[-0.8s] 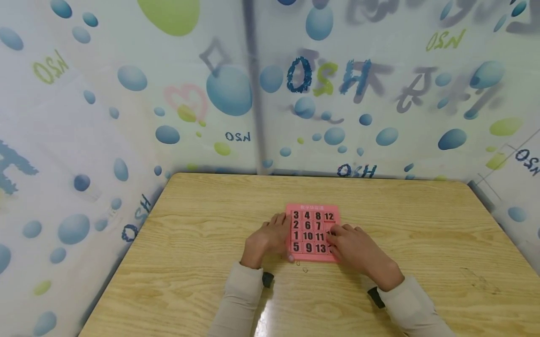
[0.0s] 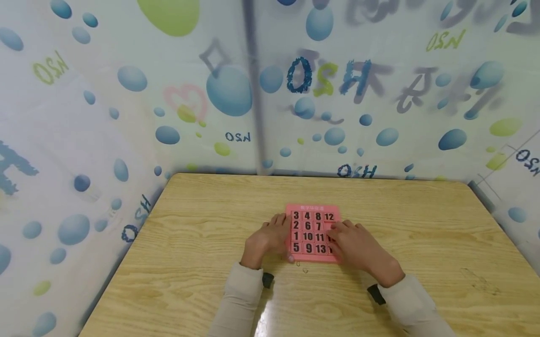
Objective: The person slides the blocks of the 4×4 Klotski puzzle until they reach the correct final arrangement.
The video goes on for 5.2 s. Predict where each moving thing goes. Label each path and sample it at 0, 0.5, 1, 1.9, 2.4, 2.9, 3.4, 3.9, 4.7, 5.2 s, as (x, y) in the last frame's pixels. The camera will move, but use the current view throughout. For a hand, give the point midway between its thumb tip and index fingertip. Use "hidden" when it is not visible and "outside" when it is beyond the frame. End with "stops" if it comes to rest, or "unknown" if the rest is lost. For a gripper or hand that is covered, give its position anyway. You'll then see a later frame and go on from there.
right hand: (324, 241) (323, 231) (325, 233) (323, 228) (323, 233) (325, 236) (312, 227) (309, 227) (318, 227) (320, 226)

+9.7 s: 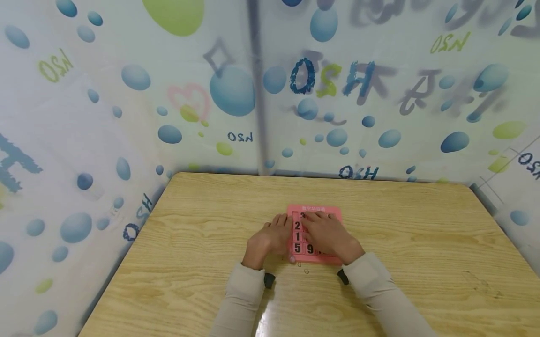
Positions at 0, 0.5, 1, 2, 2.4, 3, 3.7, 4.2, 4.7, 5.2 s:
right hand: (297, 227) (301, 227) (303, 227) (291, 234) (292, 231) (292, 228) (292, 227) (295, 237) (294, 247) (294, 244)

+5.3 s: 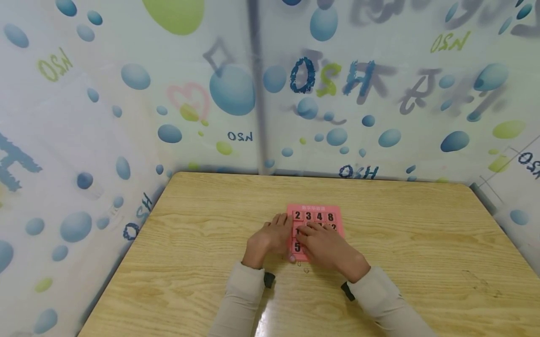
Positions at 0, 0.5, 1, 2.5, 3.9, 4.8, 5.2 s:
pink number 5 tile: (298, 248) (298, 248) (298, 248) (297, 243) (297, 236) stops

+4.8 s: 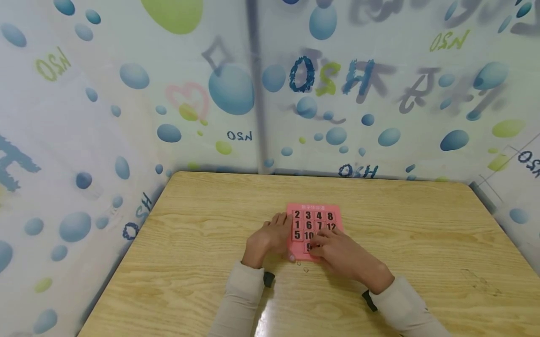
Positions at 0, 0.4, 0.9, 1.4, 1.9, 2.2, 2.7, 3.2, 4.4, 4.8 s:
pink number 9 tile: (309, 247) (307, 247) (304, 247) (300, 246) stops
pink number 13 tile: hidden hidden hidden hidden hidden (321, 247) (320, 248) (315, 248) (309, 248) (309, 248)
right hand: (308, 257) (305, 258) (301, 258) (297, 258) (299, 256) (313, 255) (319, 259) (314, 259) (318, 258) (331, 258)

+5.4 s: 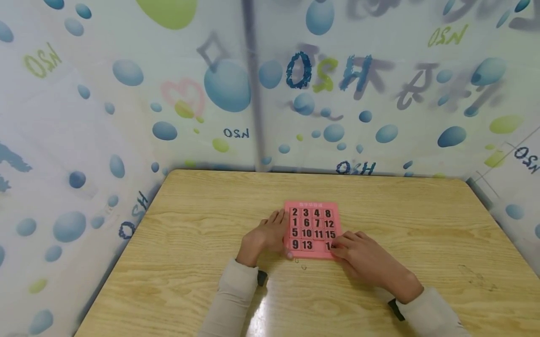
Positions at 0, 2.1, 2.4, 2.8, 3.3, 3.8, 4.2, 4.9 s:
pink number 15 tile: (330, 235) (330, 235) (331, 237) (330, 242) (331, 246) stops
pink number 14 tile: (331, 246) (319, 246) stops
right hand: (328, 256) (325, 245) (325, 248) (326, 253) (326, 256) (325, 251) (324, 232) (323, 237)

